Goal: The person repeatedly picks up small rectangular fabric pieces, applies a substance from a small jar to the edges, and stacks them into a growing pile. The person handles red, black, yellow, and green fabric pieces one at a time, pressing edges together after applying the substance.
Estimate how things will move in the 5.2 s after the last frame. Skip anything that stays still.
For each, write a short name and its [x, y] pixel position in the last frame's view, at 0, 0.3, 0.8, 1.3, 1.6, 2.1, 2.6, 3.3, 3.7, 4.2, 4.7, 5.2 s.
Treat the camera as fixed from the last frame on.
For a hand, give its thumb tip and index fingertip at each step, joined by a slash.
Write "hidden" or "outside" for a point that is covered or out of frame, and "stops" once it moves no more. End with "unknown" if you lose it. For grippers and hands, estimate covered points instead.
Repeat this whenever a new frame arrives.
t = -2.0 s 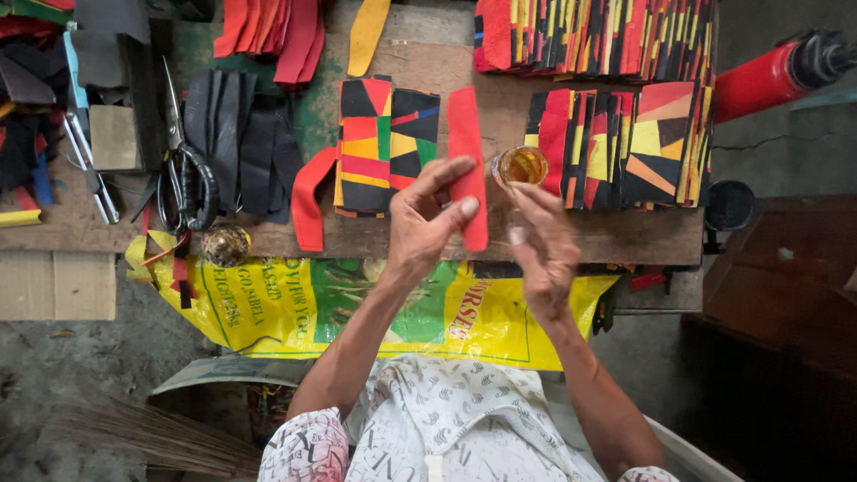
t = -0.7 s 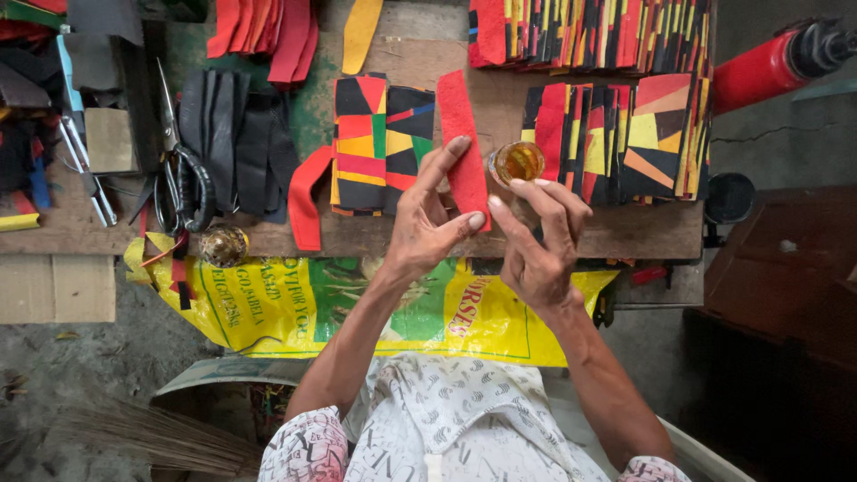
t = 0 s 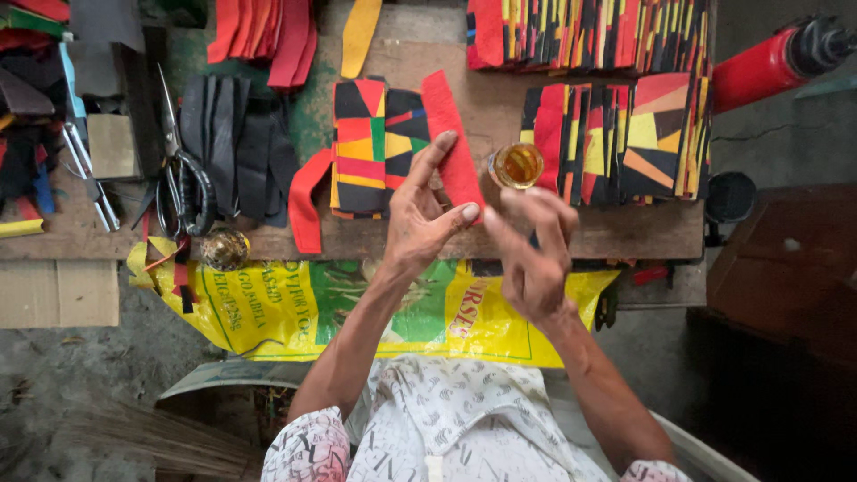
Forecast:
red fabric strip: [454, 147] [482, 192] [506, 222] [506, 161] [577, 157] [692, 152] [693, 154] [653, 150] [629, 130] stops
multicolored patchwork fabric piece: [359, 145] [359, 145] [359, 145] [359, 145] [359, 145] [359, 145] [359, 145] [359, 145] [359, 145] [343, 137] [344, 140] [355, 207]
left hand: [474, 209]/[451, 138] [480, 214]/[482, 175] [503, 246]/[515, 179] [514, 183]/[492, 120] [577, 165]/[577, 113] [672, 132]/[694, 102] [676, 131]/[696, 109] [656, 123]/[683, 82] [369, 187]/[365, 157] [347, 213]/[342, 187] [320, 186]/[320, 168] [346, 163]/[395, 170]
right hand: [510, 237]/[486, 219] [550, 217]/[542, 180] [535, 215]/[547, 155] [577, 237]/[612, 185] [592, 229]/[655, 193] [686, 208]/[765, 199] [686, 209]/[765, 197] [678, 206]/[730, 156] [546, 199]/[522, 175] [522, 188]/[495, 169] [534, 190]/[500, 175] [521, 187]/[490, 177]

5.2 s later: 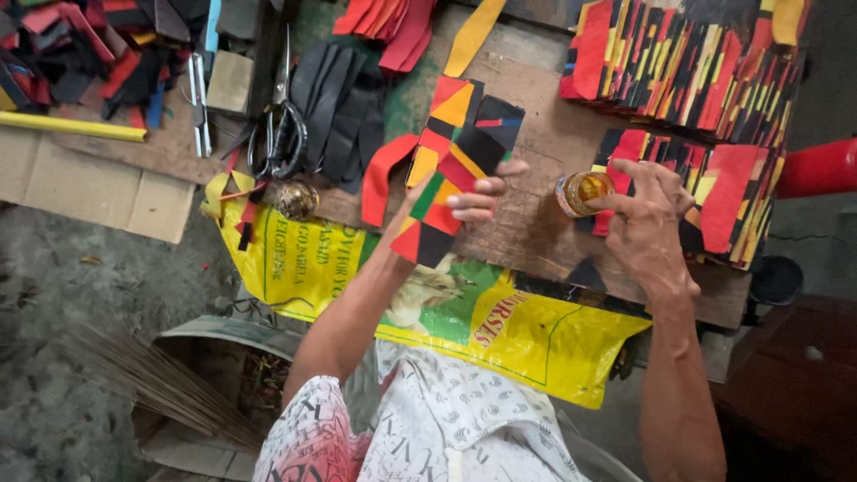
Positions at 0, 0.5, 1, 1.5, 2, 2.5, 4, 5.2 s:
multicolored patchwork fabric piece: [449, 195] [518, 241] [522, 258] [522, 260] [522, 258] [521, 248] [536, 201] [527, 170]
left hand: [469, 151]/[515, 169] [523, 221]/[525, 188] [541, 243]/[551, 197] [544, 244]/[553, 199] [546, 240]/[556, 198] [541, 229]/[544, 183] [560, 221]/[559, 163] [557, 221]/[544, 156]
right hand: [620, 220]/[594, 201] [594, 217]/[597, 189] [575, 226]/[581, 196] [577, 240]/[586, 193] [577, 233]/[583, 192] [574, 254]/[570, 218] [583, 252]/[585, 212] [596, 263]/[581, 249]

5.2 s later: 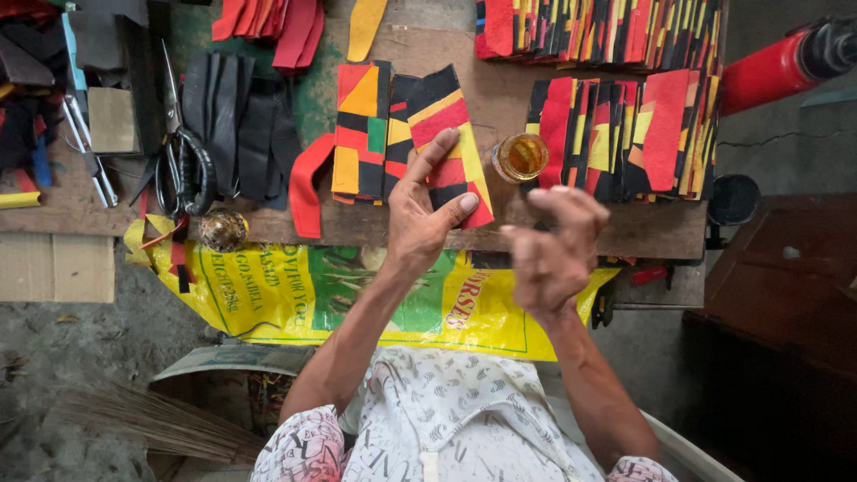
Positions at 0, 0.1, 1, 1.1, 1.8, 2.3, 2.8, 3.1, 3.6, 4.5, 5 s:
multicolored patchwork fabric piece: [449, 147] [450, 147] [446, 141] [449, 143] [438, 139] [448, 144] [457, 141] [458, 149] [428, 138] [641, 145] [661, 155]
left hand: [478, 199]/[451, 133] [481, 202]/[453, 134] [480, 198]/[451, 131] [480, 198]/[452, 130] [464, 188]/[438, 123] [476, 196]/[451, 128] [486, 195]/[462, 126] [467, 175]/[460, 136] [419, 153]/[430, 161] [645, 134]/[662, 99] [661, 127]/[680, 104]
right hand: [521, 235]/[504, 224] [529, 224]/[519, 182] [520, 233]/[493, 185] [518, 231]/[493, 184] [530, 212]/[521, 193] [534, 185]/[541, 171] [517, 210]/[503, 188] [536, 232]/[564, 180] [568, 224]/[635, 175] [660, 214]/[744, 205] [675, 209]/[763, 200]

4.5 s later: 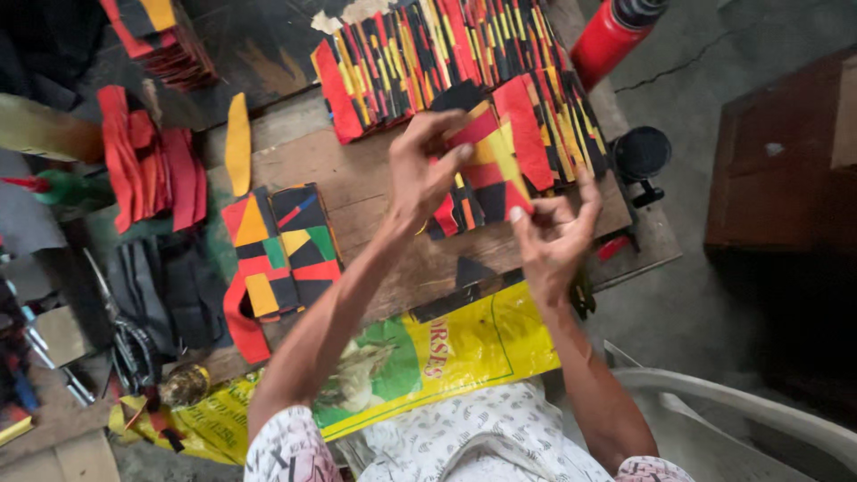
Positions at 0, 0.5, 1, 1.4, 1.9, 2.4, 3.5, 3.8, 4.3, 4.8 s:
multicolored patchwork fabric piece: [485, 154] [518, 147] [495, 137] stops
black fabric strip: hidden hidden hidden hidden hidden [159, 290] [236, 274] [296, 260] [377, 289] [373, 305]
left hand: [468, 153]/[462, 121] [498, 128]/[501, 103] [466, 118]/[458, 95] [142, 293]/[124, 285] [174, 313]/[149, 318] [192, 313]/[173, 304] [215, 284]/[212, 280] [266, 267]/[241, 262] [378, 330]/[371, 273] [366, 316]/[364, 248]
right hand: [516, 210]/[582, 169] [540, 193]/[603, 152] [496, 222]/[483, 208] [408, 237]/[389, 236] [408, 237]/[388, 239] [396, 250]/[379, 238] [311, 326]/[321, 237] [350, 281]/[375, 203] [376, 229]/[400, 153] [379, 272]/[379, 233]

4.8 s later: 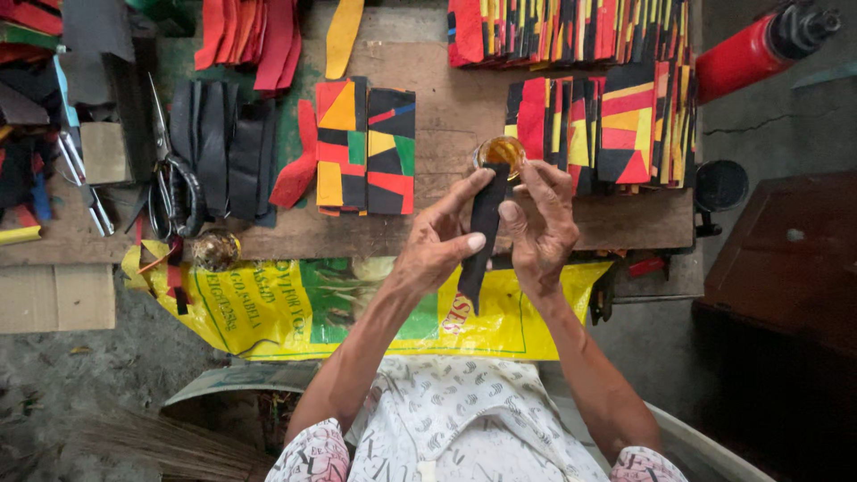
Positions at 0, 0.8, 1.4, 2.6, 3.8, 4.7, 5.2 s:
black fabric strip: [483, 234] [486, 234] [479, 216] [458, 183] [464, 168] [444, 143] [452, 144]
left hand: [481, 241]/[489, 176] [487, 240]/[491, 173] [481, 222]/[480, 156] [459, 235]/[457, 152] [467, 220]/[459, 140] [432, 208]/[442, 139] [445, 210]/[450, 137]
right hand: [503, 205]/[524, 165] [511, 207]/[517, 167] [497, 234]/[496, 203] [499, 190]/[505, 173] [504, 217]/[484, 205] [512, 195]/[508, 177] [489, 206]/[478, 154]

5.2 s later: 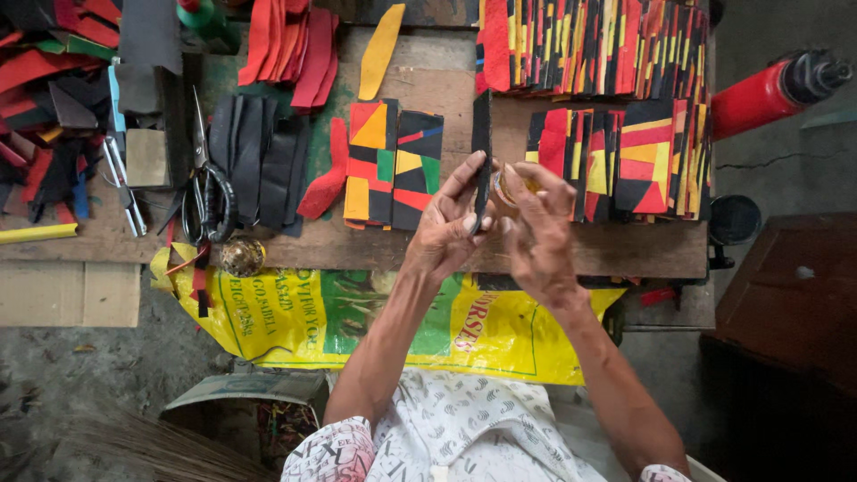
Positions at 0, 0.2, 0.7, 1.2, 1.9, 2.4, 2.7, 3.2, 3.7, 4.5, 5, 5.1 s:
black fabric strip: [481, 162] [483, 162] [483, 160] [488, 157] [485, 155] [472, 145] [475, 148] [468, 145] [471, 145] [485, 169] [490, 169] [492, 169]
left hand: [470, 223]/[478, 156] [475, 222]/[482, 157] [475, 222]/[481, 156] [479, 223]/[486, 156] [483, 214]/[484, 150] [485, 211]/[473, 143] [487, 213]/[476, 144] [484, 206]/[471, 140] [485, 209]/[473, 142] [474, 213]/[483, 163] [485, 217]/[490, 158] [485, 217]/[490, 161]
right hand: [512, 222]/[506, 173] [512, 226]/[494, 177] [513, 226]/[492, 190] [514, 212]/[502, 181] [518, 228]/[498, 204] [502, 267]/[504, 193] [498, 265]/[497, 194] [502, 263]/[493, 206] [514, 245]/[492, 211] [537, 229]/[519, 188] [534, 230]/[523, 188] [527, 240]/[505, 196]

